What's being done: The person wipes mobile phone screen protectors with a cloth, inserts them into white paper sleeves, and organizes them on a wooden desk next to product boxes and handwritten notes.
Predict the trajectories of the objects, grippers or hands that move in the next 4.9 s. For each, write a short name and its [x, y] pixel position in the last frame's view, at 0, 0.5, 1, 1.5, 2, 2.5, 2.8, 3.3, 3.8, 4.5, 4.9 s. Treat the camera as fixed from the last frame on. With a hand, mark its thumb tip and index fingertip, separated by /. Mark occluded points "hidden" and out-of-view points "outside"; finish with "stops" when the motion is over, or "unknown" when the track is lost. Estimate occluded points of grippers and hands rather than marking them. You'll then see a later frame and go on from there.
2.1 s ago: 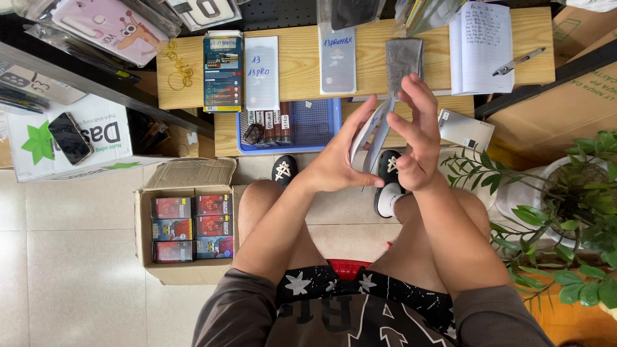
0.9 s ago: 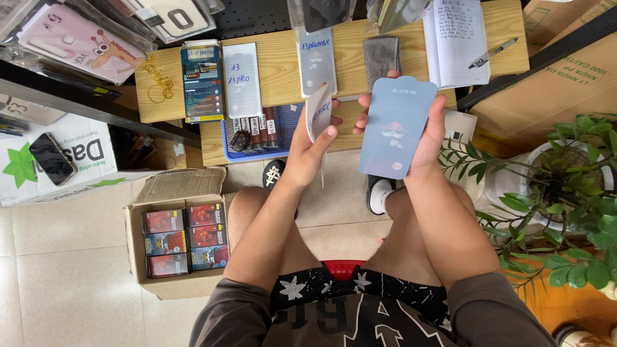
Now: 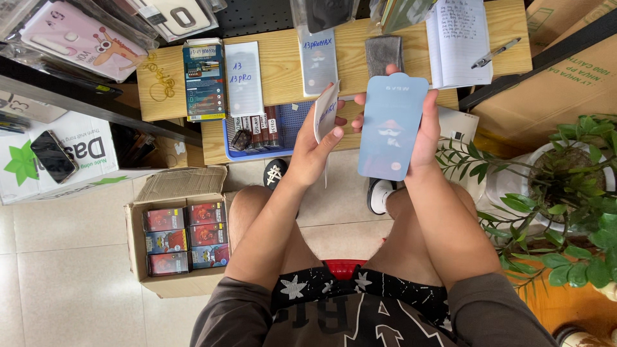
larger Weva glass screen protector: [391, 126] [395, 128] [390, 129] [353, 118] [329, 134] [313, 129] [318, 128] [316, 127] [337, 156] [313, 105] [282, 114]
white paper sleeve marked 13 Pro Max: [326, 114] [327, 114] [331, 117] [349, 121] [307, 151] [292, 148] [292, 141] [292, 142] [326, 152] [280, 98] [242, 84]
gray wiping cloth: [384, 56] [384, 56] [384, 56] [384, 56] [384, 56] [386, 70] [387, 75] [372, 96] [342, 106] [311, 142] [303, 177]
left hand: [343, 127]/[330, 83] [343, 127]/[331, 83] [347, 129]/[333, 84] [361, 142]/[356, 96] [291, 122]/[352, 117] [281, 121]/[337, 111] [287, 116]/[339, 110] [278, 104]/[340, 114] [333, 115]/[354, 122] [283, 106]/[333, 103] [244, 96]/[288, 76]
right hand: [436, 92]/[387, 67] [443, 95]/[392, 67] [433, 102]/[387, 73] [351, 128]/[372, 81] [407, 91]/[386, 76] [390, 73]/[404, 65] [385, 81]/[393, 69] [374, 88]/[382, 75] [348, 114]/[340, 100] [318, 160]/[298, 151] [316, 184]/[296, 182]

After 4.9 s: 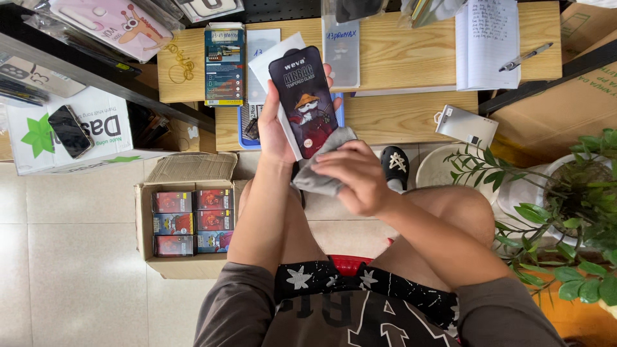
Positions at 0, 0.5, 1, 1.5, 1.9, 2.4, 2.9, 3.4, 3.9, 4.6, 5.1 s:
larger Weva glass screen protector: [305, 101] [353, 132] [318, 105] [352, 150] [344, 121] [323, 119] [341, 130] [295, 99] [324, 115] [331, 119] [333, 116]
white paper sleeve marked 13 Pro Max: [268, 67] [336, 104] [281, 77] [342, 109] [319, 102] [297, 89] [323, 91] [256, 66] [290, 81] [299, 89] [301, 85]
gray wiping cloth: [324, 166] [391, 98] [349, 134] [369, 105] [334, 136] [359, 121] [349, 118] [322, 163] [426, 69] [407, 53] [407, 53]
left hand: [269, 80]/[314, 63] [342, 109]/[363, 101] [283, 82]/[325, 65] [356, 109]/[365, 110] [320, 105]/[353, 108] [296, 90]/[337, 84] [325, 102]/[350, 99] [261, 77]/[299, 53] [290, 86]/[343, 73] [296, 83]/[355, 86] [302, 79]/[354, 84]
right hand: [334, 175]/[314, 172] [377, 93]/[397, 93] [340, 128]/[359, 125] [364, 104]/[377, 104] [334, 129]/[342, 130] [374, 119]/[373, 119] [345, 132]/[332, 117] [319, 174]/[315, 164] [418, 71]/[433, 59] [396, 73]/[396, 63] [384, 84]/[384, 83]

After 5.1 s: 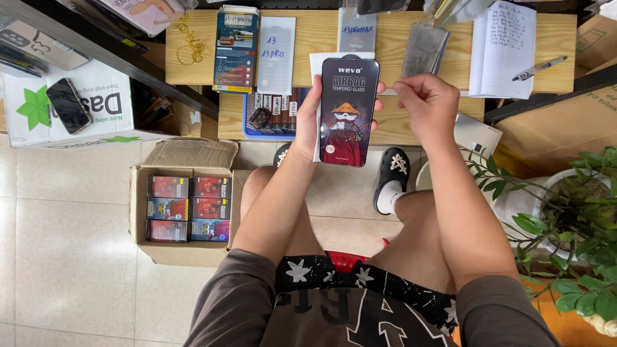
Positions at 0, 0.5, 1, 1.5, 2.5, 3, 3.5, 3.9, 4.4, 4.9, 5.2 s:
larger Weva glass screen protector: [347, 111] [345, 109] [346, 108] [376, 143] [477, 86] [478, 87] [472, 84] [461, 85] [458, 86] [454, 89] [436, 80]
white paper sleeve marked 13 Pro Max: [317, 77] [316, 74] [318, 78] [363, 100] [357, 128] [356, 133] [364, 135] [376, 143] [378, 145] [377, 145] [392, 167]
left hand: [318, 71]/[371, 80] [316, 68]/[369, 77] [320, 72]/[371, 75] [362, 99]/[404, 119] [366, 108]/[365, 109] [370, 112]/[364, 112] [375, 118]/[371, 117] [386, 139]/[376, 138] [389, 146]/[383, 139] [390, 145]/[381, 139] [403, 148]/[406, 142]
right hand: [397, 84]/[398, 82] [395, 86]/[396, 109] [382, 100]/[382, 90] [408, 139]/[391, 94] [538, 78]/[492, 30] [541, 76]/[494, 33] [534, 54]/[489, 23] [523, 53]/[463, 31] [518, 54]/[448, 40] [511, 54]/[437, 45] [491, 54]/[448, 32]

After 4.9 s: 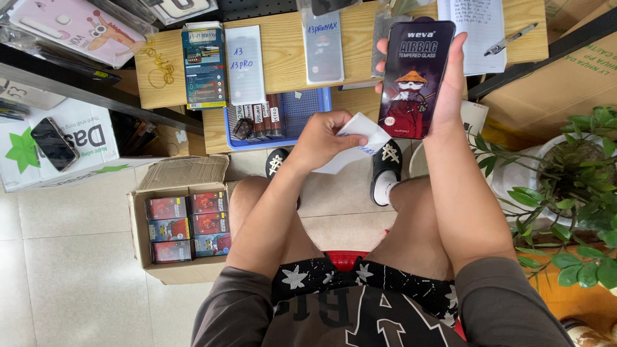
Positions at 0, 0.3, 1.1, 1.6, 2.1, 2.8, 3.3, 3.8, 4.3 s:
larger Weva glass screen protector: [416, 78] [399, 72] hidden hidden hidden hidden hidden hidden hidden
white paper sleeve marked 13 Pro Max: [354, 143] [372, 163] [344, 136] [336, 109] [341, 90] [342, 87] [339, 79] [327, 77] [342, 87]
left hand: [367, 141]/[357, 137] [379, 143]/[382, 136] [353, 106]/[350, 110] [321, 93]/[320, 85] [329, 94]/[302, 69] [324, 92]/[292, 59] [304, 84]/[305, 74] [295, 80]/[273, 54] [320, 88]/[308, 82]
right hand: [465, 36]/[394, 37] [446, 38]/[403, 21] [369, 94]/[353, 81] [335, 127]/[333, 116] [347, 92]/[368, 76] [349, 88]/[371, 75] [367, 81]/[373, 71] [344, 103]/[384, 37] [360, 82]/[370, 78]

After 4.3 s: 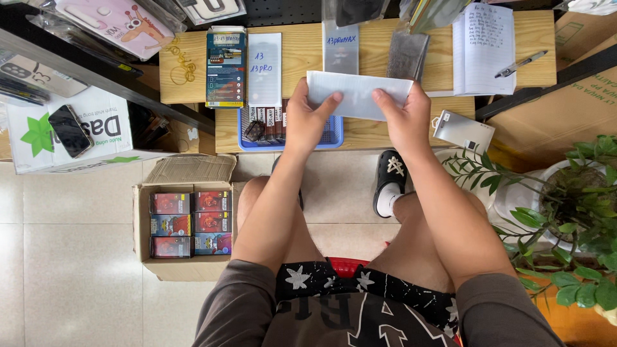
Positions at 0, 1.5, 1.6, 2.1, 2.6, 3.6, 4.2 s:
white paper sleeve marked 13 Pro Max: [359, 95] [356, 89] [359, 87] [333, 65] [324, 63] [327, 56] [334, 55]
left hand: [337, 94]/[326, 88] [321, 89]/[315, 80] [324, 90]/[313, 74] [328, 99]/[325, 94] [317, 102]/[318, 97] [341, 102]/[333, 74] [335, 99]/[334, 74]
right hand: [377, 92]/[387, 89] [396, 91]/[398, 91] [396, 86]/[396, 86] [345, 92]/[346, 79] [349, 90]/[346, 82] [347, 89]/[350, 63] [351, 90]/[360, 70]

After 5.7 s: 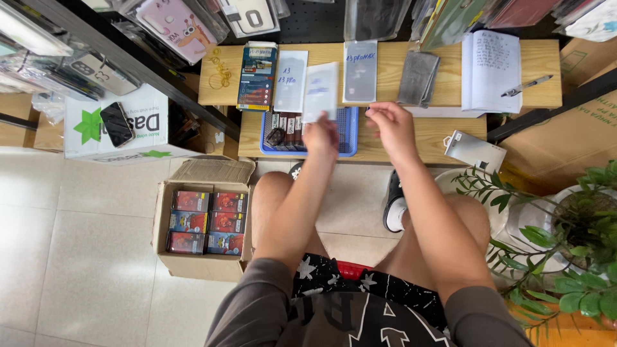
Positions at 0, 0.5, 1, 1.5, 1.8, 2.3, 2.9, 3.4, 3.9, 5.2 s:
white paper sleeve marked 13 / 13 Pro: [320, 93] [359, 102] [335, 120] [340, 119] [330, 123] [372, 165] [377, 170] [386, 167] [394, 176] [385, 181]
smaller Weva glass screen protector: hidden hidden hidden [335, 74] [323, 76] [394, 123] [401, 126] [408, 124] [448, 117] [381, 145]
left hand: [323, 113]/[321, 119] [346, 112]/[355, 105] [316, 94]/[359, 107] [311, 105]/[363, 111] [307, 109]/[354, 114] [365, 144]/[399, 164] [369, 175]/[398, 165] [371, 177]/[406, 166] [377, 184]/[414, 187] [355, 129]/[400, 141]
right hand: [370, 112]/[370, 105] [355, 130]/[353, 129] [338, 149]/[338, 157] [346, 146]/[347, 145] [358, 147]/[354, 145] [417, 141]/[380, 106] [427, 145]/[395, 104] [434, 134]/[410, 99] [499, 95]/[478, 69] [414, 107]/[395, 98]

